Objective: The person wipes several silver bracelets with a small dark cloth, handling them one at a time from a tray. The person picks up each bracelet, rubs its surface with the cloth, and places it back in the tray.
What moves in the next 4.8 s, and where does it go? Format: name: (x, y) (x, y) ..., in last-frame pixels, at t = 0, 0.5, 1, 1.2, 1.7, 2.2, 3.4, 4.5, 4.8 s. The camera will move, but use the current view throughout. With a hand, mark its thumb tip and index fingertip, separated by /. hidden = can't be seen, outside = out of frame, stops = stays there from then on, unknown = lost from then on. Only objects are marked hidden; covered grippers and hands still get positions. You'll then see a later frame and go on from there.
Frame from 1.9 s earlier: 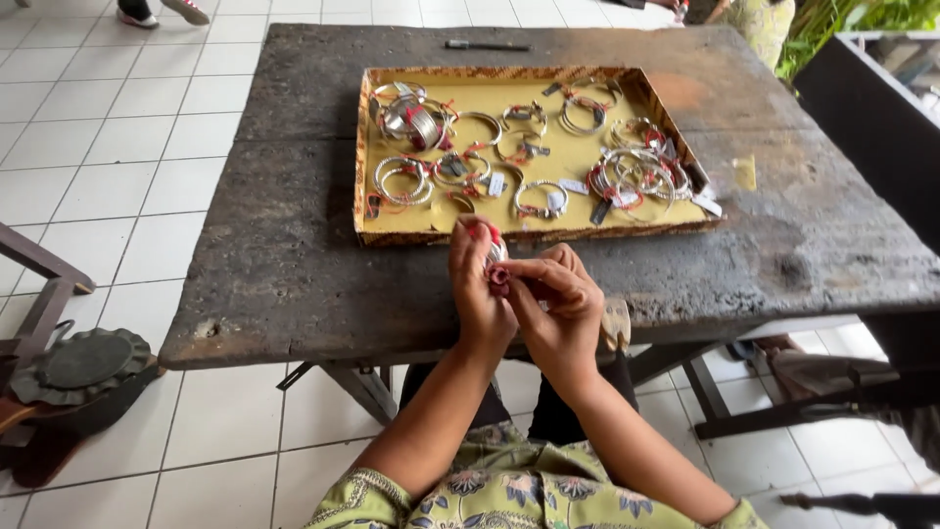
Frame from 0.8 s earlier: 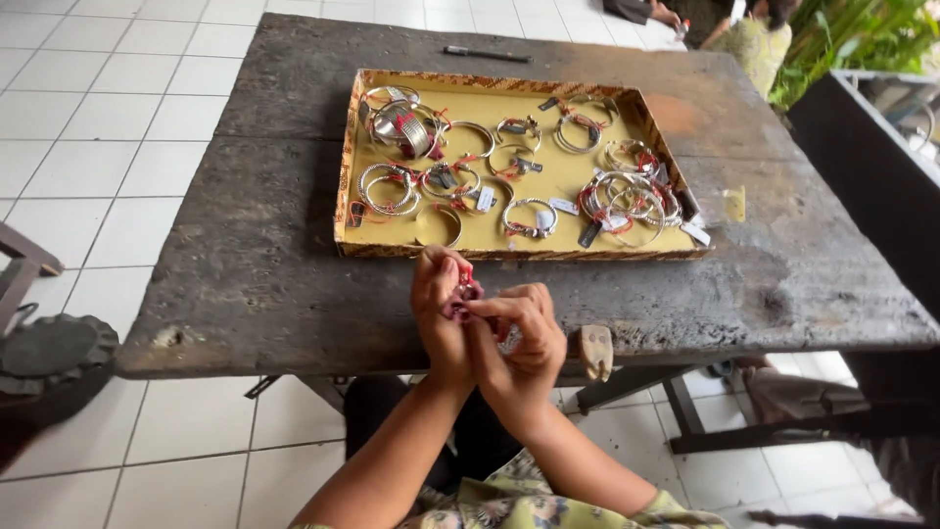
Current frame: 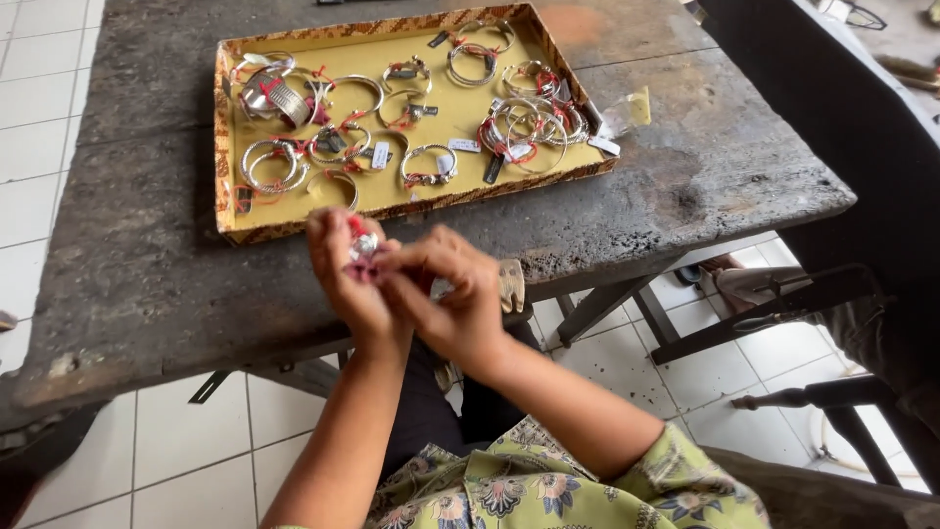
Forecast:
small dark maroon cloth: (366, 270) (348, 149) (360, 174) (356, 156) (369, 173) (368, 154) hidden (401, 137) hidden
braided silver bracelet with red string: (364, 247) (378, 163) (377, 160) (393, 189) (380, 164) (352, 160) (425, 168) (413, 160) (406, 167)
left hand: (332, 220)/(345, 224) (355, 120)/(378, 132) (354, 148)/(373, 151) (366, 155)/(380, 160) (364, 146)/(375, 153) (319, 131)/(338, 144) (421, 181)/(440, 183) (412, 173)/(436, 186) (409, 171)/(430, 181)
right hand: (379, 271)/(379, 261) (377, 156)/(367, 143) (376, 178)/(367, 179) (381, 162)/(373, 158) (384, 191)/(373, 185) (378, 189)/(383, 170) (435, 153)/(402, 150) (441, 151)/(395, 110) (448, 161)/(391, 121)

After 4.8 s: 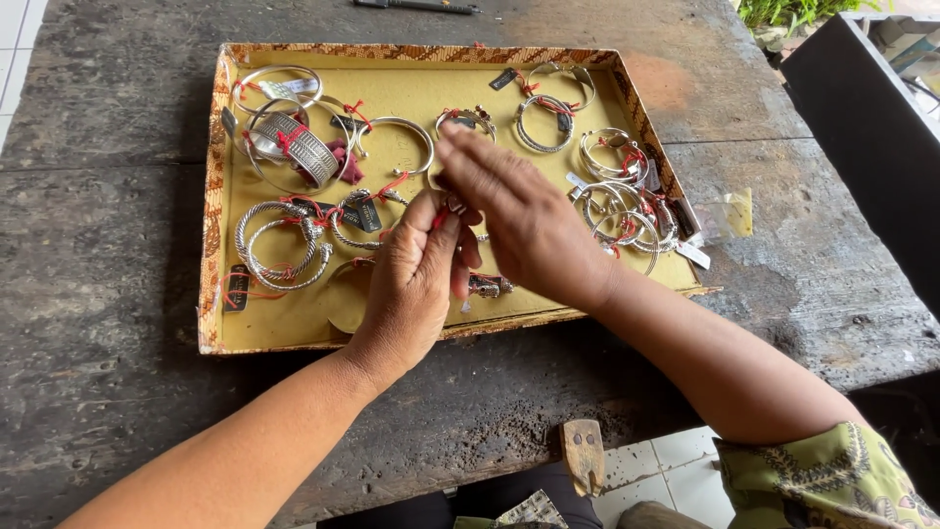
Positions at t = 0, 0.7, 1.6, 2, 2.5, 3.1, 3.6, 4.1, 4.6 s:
small dark maroon cloth: hidden hidden hidden hidden (524, 133) (470, 196) (468, 203) (485, 170) (528, 136)
braided silver bracelet with red string: (454, 204) (445, 201) (445, 199) (449, 190) (454, 179) (461, 218) (453, 183) (483, 229) (451, 205)
left hand: (458, 210)/(480, 225) (450, 208)/(475, 223) (450, 207)/(469, 225) (442, 209)/(458, 227) (439, 205)/(453, 225) (431, 220)/(451, 242) (490, 227)/(432, 121) (506, 282)/(466, 146) (488, 253)/(450, 153)
right hand: (499, 198)/(447, 150) (497, 205)/(433, 156) (487, 194)/(436, 140) (458, 215)/(429, 187) (553, 108)/(553, 105) (473, 208)/(472, 191) (481, 189)/(467, 171) (504, 155)/(502, 159) (549, 113)/(548, 111)

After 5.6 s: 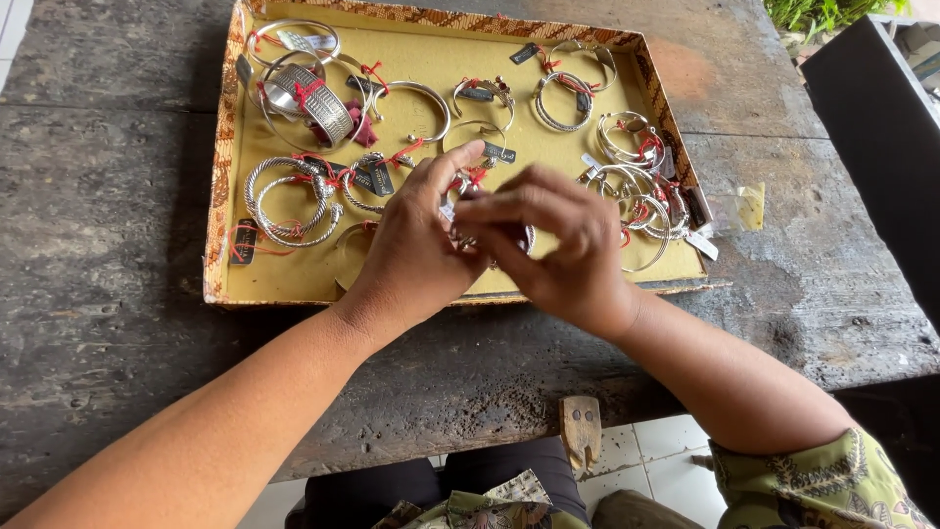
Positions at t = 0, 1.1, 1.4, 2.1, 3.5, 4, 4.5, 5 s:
small dark maroon cloth: (492, 228) (490, 186) (494, 182) hidden (639, 78) (625, 93) hidden hidden
braided silver bracelet with red string: (464, 213) (463, 216) (469, 217) (506, 182) (504, 170) (489, 157) (610, 189) (633, 208)
left hand: (485, 241)/(477, 147) (465, 242)/(477, 177) (480, 250)/(489, 177) (510, 210)/(495, 183) (493, 200)/(504, 205) (481, 194)/(491, 192) (448, 149)/(451, 137) (362, 114)/(364, 108)
right hand: (463, 223)/(461, 215) (478, 176)/(469, 169) (506, 178)/(493, 183) (523, 147)/(510, 138) (662, 64)/(665, 36) (632, 78)/(622, 36) (610, 148)/(602, 142) (558, 128)/(546, 121)

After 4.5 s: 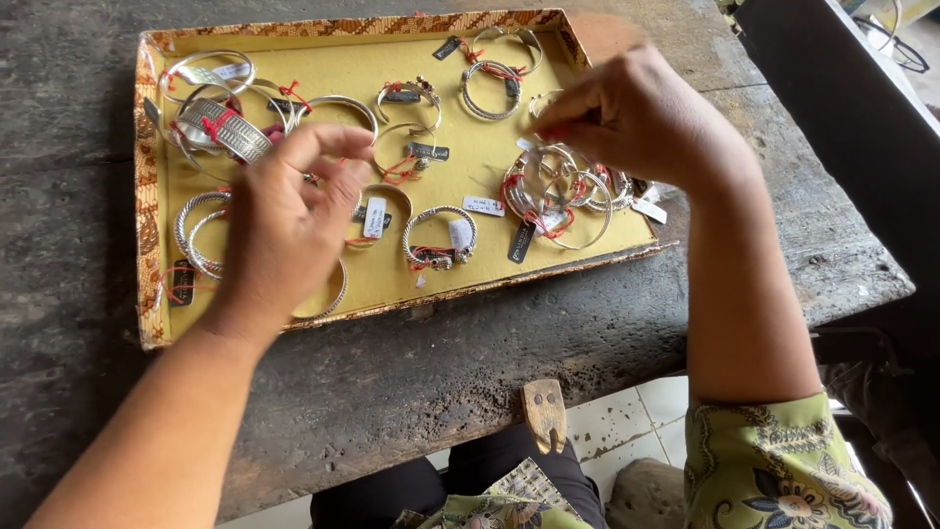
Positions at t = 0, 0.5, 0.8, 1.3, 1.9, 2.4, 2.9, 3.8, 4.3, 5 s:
small dark maroon cloth: hidden hidden hidden hidden (486, 146) (453, 149) hidden hidden hidden hidden
braided silver bracelet with red string: (549, 173) (587, 183) stops
smooth silver open cuff bracelet: (339, 125) (339, 125) (339, 125) (341, 35) (412, 182) (423, 178) (428, 208) (459, 212) hidden hidden
left hand: (367, 163)/(370, 150) (284, 139)/(285, 134) (256, 124)/(260, 122) (268, 114)/(262, 114) (415, 175)/(429, 181) (418, 197)/(432, 200) (422, 209)/(427, 245) (457, 233)/(465, 270) (470, 260)/(481, 278) (465, 255)/(474, 259)
right hand: (537, 134)/(529, 128) (482, 122)/(471, 117) (384, 94)/(381, 110) outside (435, 150)/(442, 144) (463, 142)/(432, 128) (436, 193)/(386, 175) (487, 159)/(490, 192) (436, 233)/(476, 231) (438, 187)/(462, 213)

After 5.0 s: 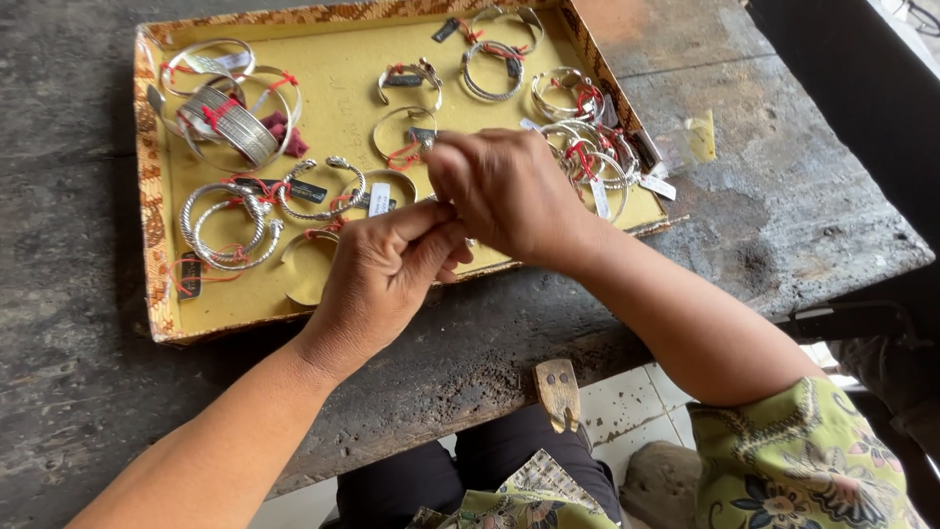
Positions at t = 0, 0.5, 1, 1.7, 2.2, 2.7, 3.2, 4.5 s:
small dark maroon cloth: hidden (522, 126) hidden hidden (430, 144) (426, 161) (423, 179) hidden
smooth silver open cuff bracelet: hidden (471, 169) (433, 175) (417, 186) (448, 169) (415, 165) (428, 191) (427, 183)
left hand: (462, 229)/(472, 234) (442, 212)/(459, 233) (430, 205)/(451, 233) (426, 202)/(438, 246) (440, 220)/(435, 252) (407, 194)/(427, 237) (430, 210)/(442, 251) (429, 206)/(441, 242)
right hand: (433, 163)/(458, 189) (521, 61)/(511, 103) (443, 131)/(425, 154) (418, 183)/(402, 151) (426, 146)/(409, 166) (422, 154)/(411, 147) (421, 174)/(411, 160) (413, 163)/(413, 160)

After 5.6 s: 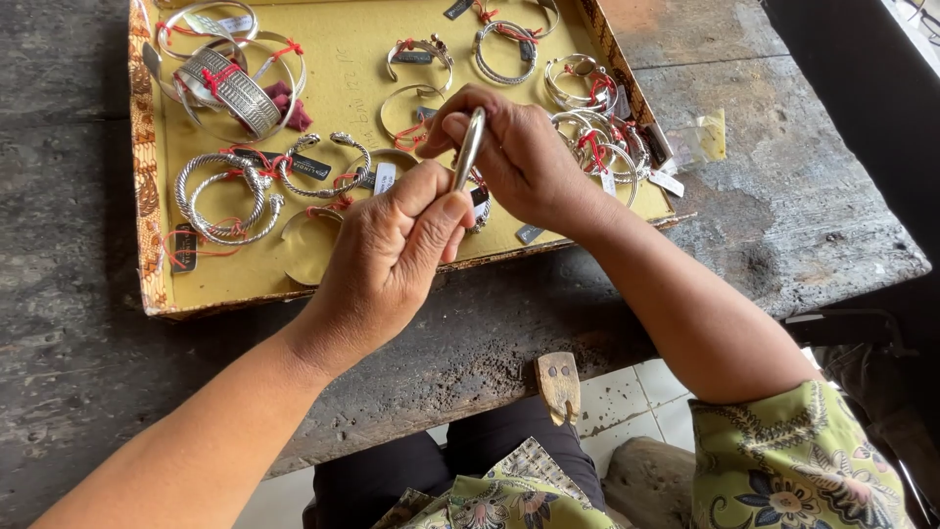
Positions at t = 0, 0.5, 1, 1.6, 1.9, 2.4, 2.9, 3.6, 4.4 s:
smooth silver open cuff bracelet: (468, 150) (449, 163) (444, 140) (460, 155) (467, 148) (457, 158) (438, 158) (462, 163) (419, 141)
left hand: (459, 198)/(458, 235) (446, 181)/(457, 224) (432, 174)/(448, 217) (450, 184)/(457, 228) (460, 195)/(460, 239) (448, 184)/(456, 229) (428, 178)/(435, 220) (416, 180)/(442, 157) (362, 125)/(392, 140)
right hand: (449, 117)/(434, 134) (439, 147)/(434, 141) (447, 123)/(429, 127) (450, 135)/(446, 137) (442, 128)/(427, 147) (451, 135)/(447, 140) (437, 147)/(419, 142) (457, 130)/(449, 175) (545, 38)/(524, 49)

